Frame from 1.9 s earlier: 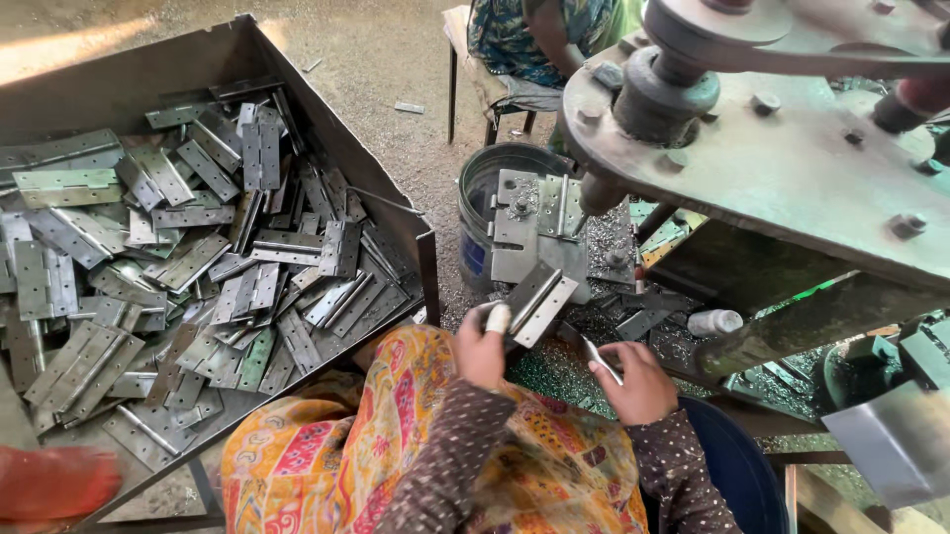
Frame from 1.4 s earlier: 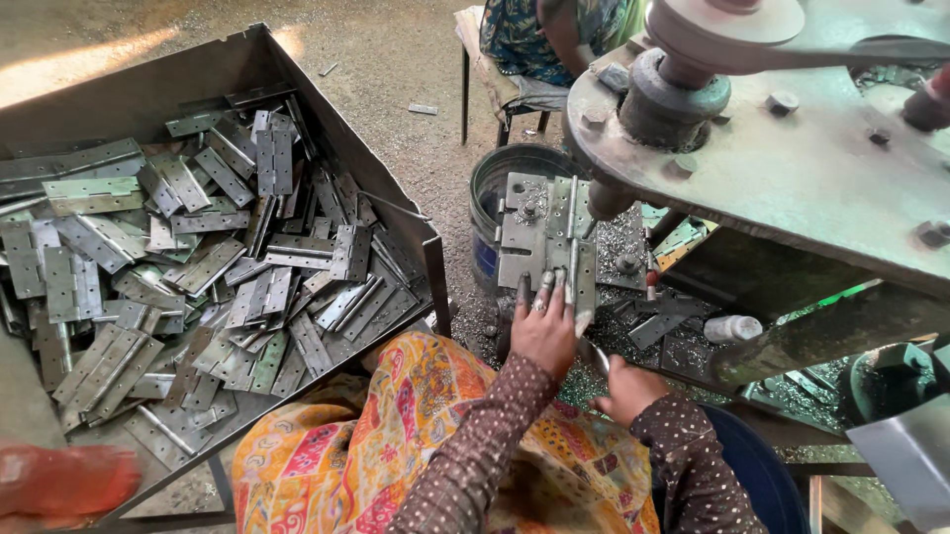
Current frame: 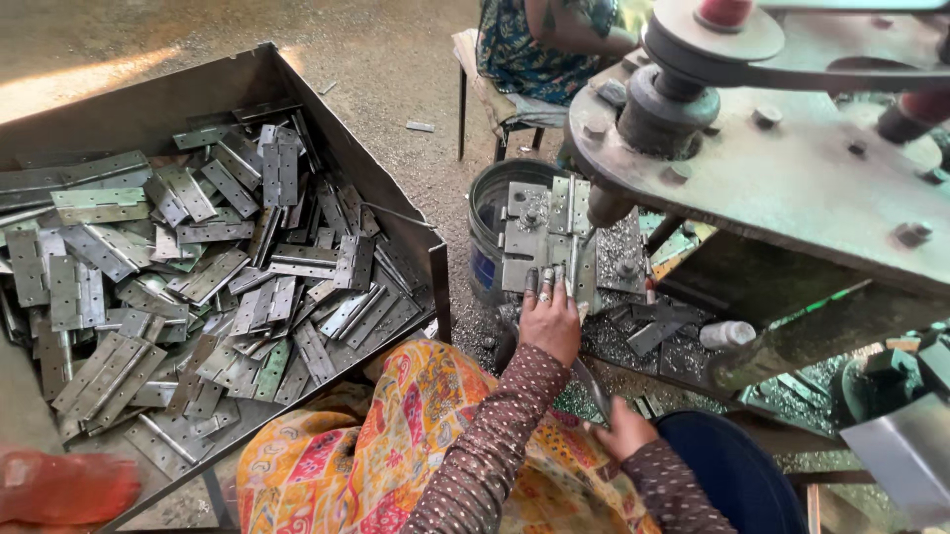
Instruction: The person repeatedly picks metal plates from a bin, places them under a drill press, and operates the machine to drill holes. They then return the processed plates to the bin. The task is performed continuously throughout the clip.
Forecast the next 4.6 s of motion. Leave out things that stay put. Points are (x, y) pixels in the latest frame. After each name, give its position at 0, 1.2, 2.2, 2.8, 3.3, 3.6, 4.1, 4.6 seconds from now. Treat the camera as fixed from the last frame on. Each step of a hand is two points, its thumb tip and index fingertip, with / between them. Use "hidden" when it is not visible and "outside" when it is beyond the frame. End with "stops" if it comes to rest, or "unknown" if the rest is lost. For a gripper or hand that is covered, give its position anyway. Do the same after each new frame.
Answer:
steel hinge plate: (572, 271) (568, 231) (571, 246) (586, 272) (563, 275) (573, 261) (573, 258) (570, 243)
drill press lever handle: (600, 398) (592, 402) (616, 370) (618, 378) (618, 378) (616, 373) (594, 402) (598, 403)
left hand: (569, 299)/(565, 289) (564, 282)/(563, 269) (570, 300)/(568, 289) (607, 290)/(589, 283) (571, 306)/(540, 286) (571, 296)/(563, 286) (569, 299)/(562, 288) (569, 276)/(562, 265)
right hand: (588, 418)/(610, 401) (584, 423)/(602, 413) (626, 345)/(650, 328) (656, 346)/(678, 338) (647, 349)/(660, 338) (633, 349)/(653, 334) (583, 422)/(603, 406) (591, 414)/(607, 405)

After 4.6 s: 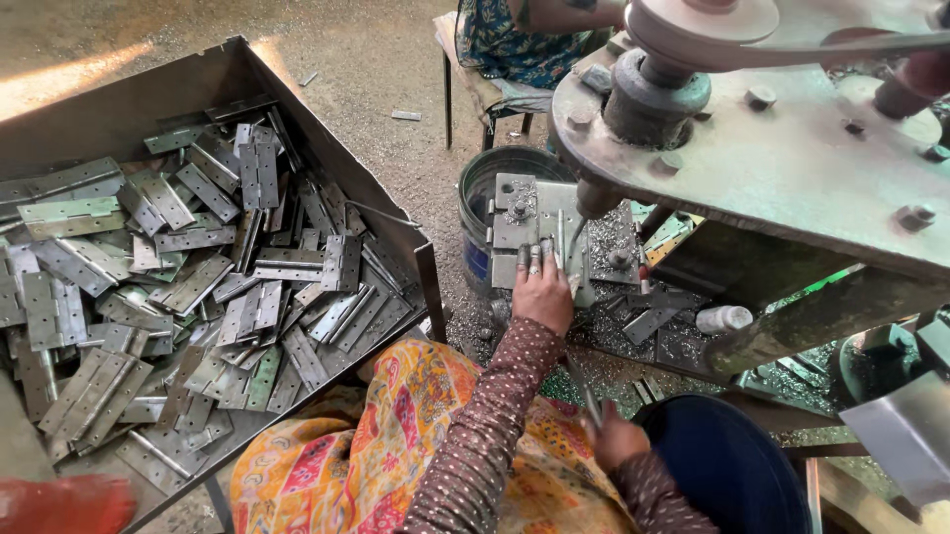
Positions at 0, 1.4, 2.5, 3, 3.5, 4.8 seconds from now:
steel hinge plate: (561, 246) (565, 233) (560, 213) stops
steel hinge plate: (340, 263) (340, 263) (340, 263) (340, 263) (332, 264) (568, 266)
drill press lever handle: (592, 408) (600, 376) (605, 375) (626, 379) (626, 379) (604, 360)
left hand: (561, 279)/(553, 269) (566, 286)/(560, 273) (455, 335)/(446, 316) (359, 270)/(325, 257) (339, 286)/(328, 279) (563, 305)/(557, 288)
right hand: (585, 419)/(602, 409) (588, 396)/(617, 390) (604, 384)/(617, 365) unknown

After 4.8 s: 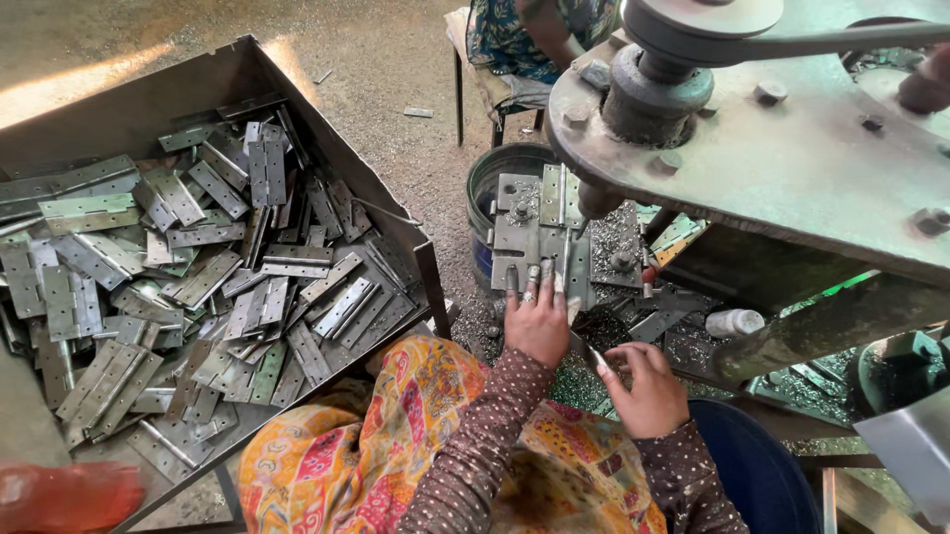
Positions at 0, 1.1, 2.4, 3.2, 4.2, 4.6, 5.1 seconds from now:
steel hinge plate: (564, 268) (556, 248) (555, 217) (551, 265) (554, 269) (558, 257) (552, 249)
drill press lever handle: (601, 365) (590, 405) (597, 400) (604, 384) (583, 416) (597, 374) (585, 403)
left hand: (560, 308)/(554, 290) (554, 292)/(551, 283) (548, 265)/(548, 256) (590, 280)/(581, 271) (555, 305)/(550, 287) (556, 288)/(551, 274) (552, 298)/(548, 283)
right hand: (603, 372)/(615, 358) (578, 429)/(599, 413) (584, 409)/(608, 400) (620, 366)/(646, 356) (577, 428)/(595, 416) (591, 404)/(615, 393) (580, 423)/(602, 411)

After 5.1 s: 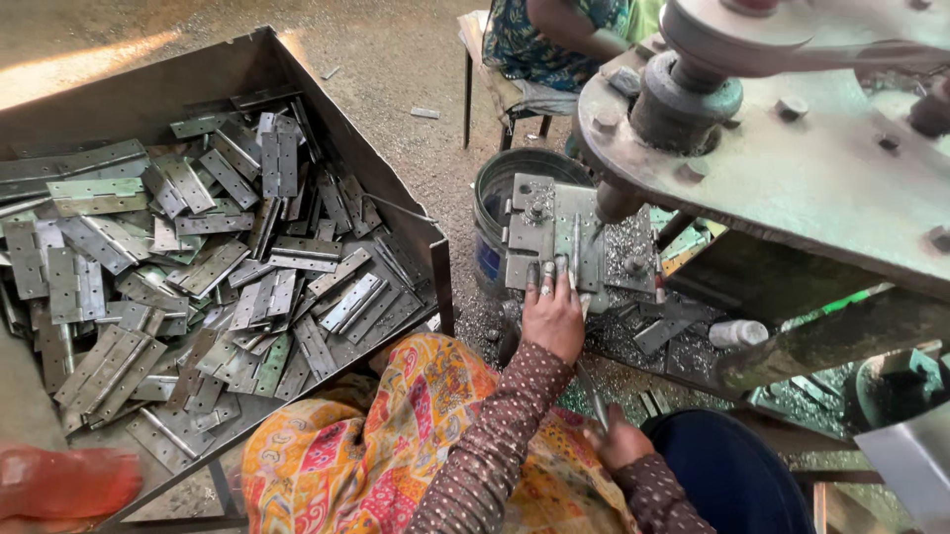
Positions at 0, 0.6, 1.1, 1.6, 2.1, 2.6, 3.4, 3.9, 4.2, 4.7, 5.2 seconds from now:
steel hinge plate: (576, 252) (581, 239) (585, 241) (582, 221) (589, 207) stops
steel hinge plate: (353, 304) (353, 304) (353, 304) (353, 304) (353, 304) (365, 293) (349, 295) (547, 275) (594, 264) (607, 283) (606, 312)
drill press lever handle: (598, 406) (601, 398) (598, 415) (608, 409) (634, 379) stops
left hand: (572, 300)/(567, 286) (575, 286)/(570, 275) (578, 285)/(577, 273) (579, 268)/(574, 257) (502, 299)/(494, 284) (366, 313)/(352, 291) (361, 309)/(351, 309) (530, 307)/(536, 286) (602, 298)/(596, 280) (614, 317)/(607, 294) (612, 349)/(606, 323)
right hand: (591, 426)/(613, 415) (592, 423)/(618, 413) (592, 431)/(609, 422) (595, 423)/(618, 415) (652, 381)/(661, 368) (732, 361)/(741, 366) (671, 360)/(679, 368) (653, 347)/(660, 351) stops

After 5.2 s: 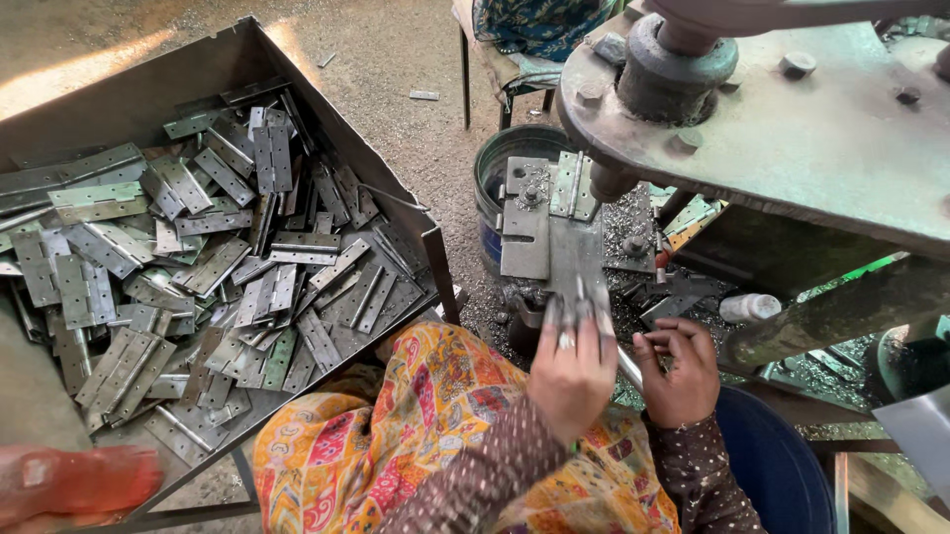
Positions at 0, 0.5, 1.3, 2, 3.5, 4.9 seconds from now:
steel hinge plate: (583, 307) (578, 254) (571, 237) (563, 235) (570, 195) (572, 278)
drill press lever handle: (628, 366) (616, 354) (613, 363) (604, 379) (601, 398) (631, 380)
left hand: (597, 342)/(591, 315) (574, 295)/(569, 277) (572, 271)/(568, 263) (571, 273)/(564, 269) (568, 250)/(562, 245) (593, 313)/(553, 282)
right hand: (639, 339)/(650, 339) (626, 347)/(643, 333) (603, 392)/(632, 388) (592, 406)/(619, 400) (593, 424)/(614, 407) (644, 358)/(666, 338)

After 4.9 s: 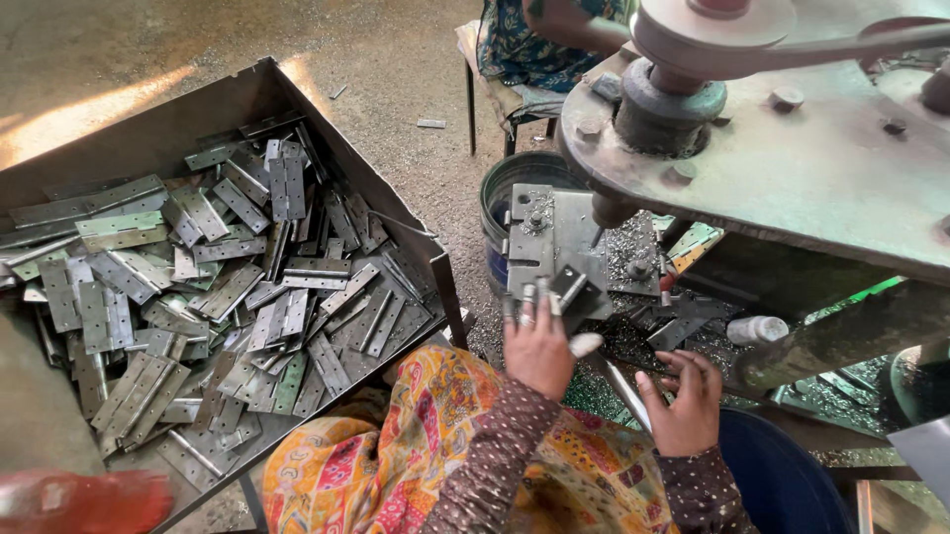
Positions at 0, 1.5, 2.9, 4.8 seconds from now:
steel hinge plate: (568, 297) (572, 270) (570, 226) (576, 219)
steel hinge plate: (289, 314) (289, 314) (289, 314) (317, 308)
drill press lever handle: (629, 398) (607, 417) (614, 385) (641, 373)
left hand: (590, 331)/(551, 301) (572, 310)/(567, 296) (569, 279)/(565, 269) (303, 336)/(287, 324)
right hand: (642, 375)/(662, 355) (601, 441)/(619, 414) (603, 419)/(632, 410) (662, 374)/(669, 364)

